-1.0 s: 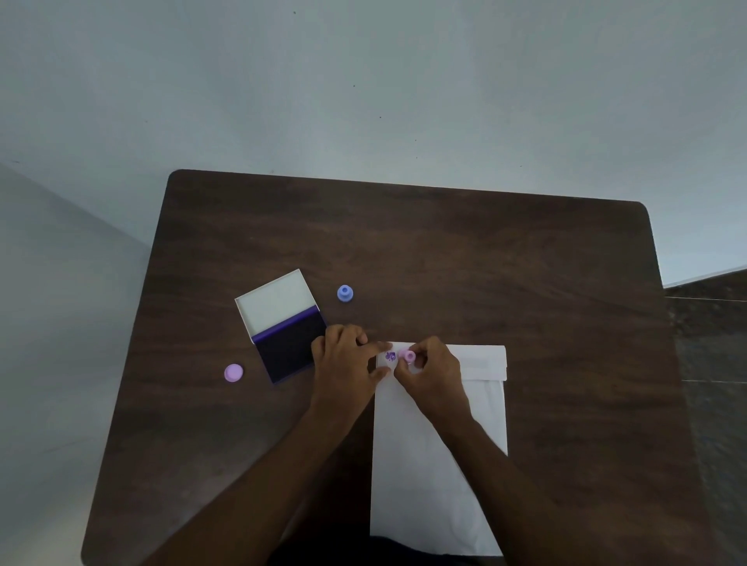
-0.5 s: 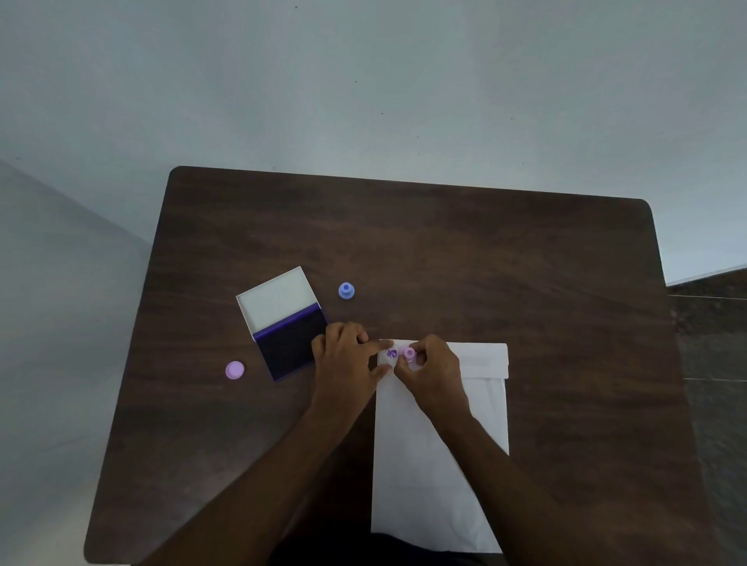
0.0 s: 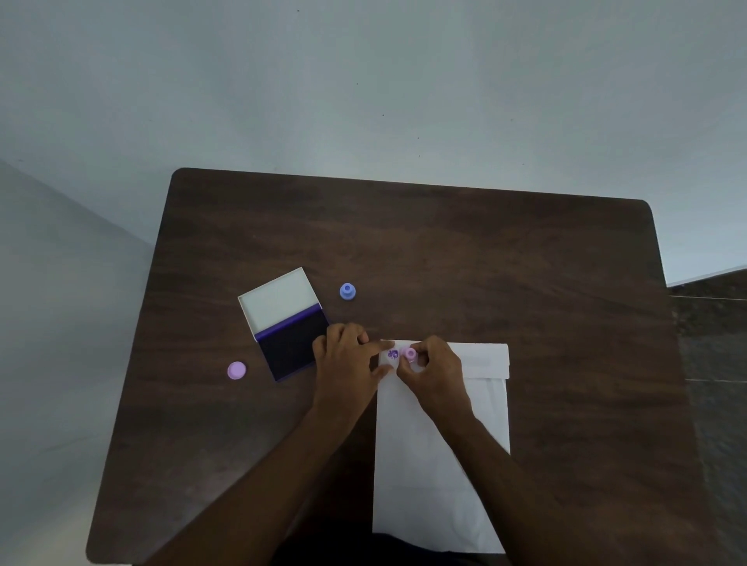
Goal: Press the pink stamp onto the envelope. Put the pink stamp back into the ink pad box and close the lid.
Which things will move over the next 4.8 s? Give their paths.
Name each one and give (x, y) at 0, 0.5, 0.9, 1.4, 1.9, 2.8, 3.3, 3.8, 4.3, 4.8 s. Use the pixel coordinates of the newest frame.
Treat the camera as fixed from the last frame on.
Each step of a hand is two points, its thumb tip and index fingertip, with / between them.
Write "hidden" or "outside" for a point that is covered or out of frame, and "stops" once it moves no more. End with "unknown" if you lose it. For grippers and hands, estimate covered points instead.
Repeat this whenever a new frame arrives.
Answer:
pink stamp: (411, 354) (426, 345) (428, 341) (406, 339) (290, 358) (265, 360) (261, 361) (255, 365) (251, 363) (248, 360)
pink stamp cap: (237, 370) (237, 370) (237, 370) (237, 370) (233, 373) (226, 377) (210, 366) (247, 363) (254, 358) (253, 357)
left hand: (390, 359)/(370, 336) (389, 360)/(370, 337) (393, 362)/(383, 331) (372, 360)/(365, 339) (245, 376)/(243, 363) (227, 379)/(220, 372) (213, 373)/(210, 361) (239, 375)/(228, 344) (244, 371)/(242, 355) (246, 373)/(234, 353)
right hand: (396, 358)/(414, 356) (417, 341)/(429, 349) (428, 339)/(436, 350) (404, 334)/(414, 341) (293, 355)/(297, 349) (276, 357)/(275, 351) (271, 358)/(271, 352) (267, 361)/(264, 354) (256, 363)/(257, 355) (258, 360)/(254, 353)

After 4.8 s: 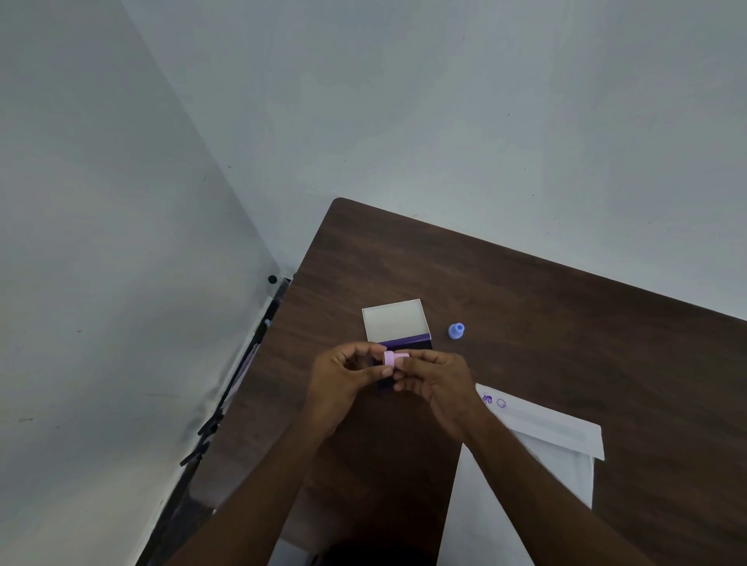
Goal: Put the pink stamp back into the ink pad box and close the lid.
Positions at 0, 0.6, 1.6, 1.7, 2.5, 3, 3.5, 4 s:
pink stamp: (399, 358) (404, 358) (482, 340) stops
left hand: (390, 369)/(387, 349) (397, 371)/(388, 339) (451, 351)/(439, 341) (448, 352)/(437, 342) (433, 336)/(431, 331) (375, 329)/(376, 319) (369, 337)/(363, 321) (368, 331)/(361, 316)
right hand: (399, 362)/(395, 355) (405, 363)/(403, 352) (479, 336)/(475, 349) (475, 335)/(471, 345) (477, 334)/(478, 328) (430, 330)/(430, 313) (424, 330)/(430, 309) (432, 327)/(433, 305)

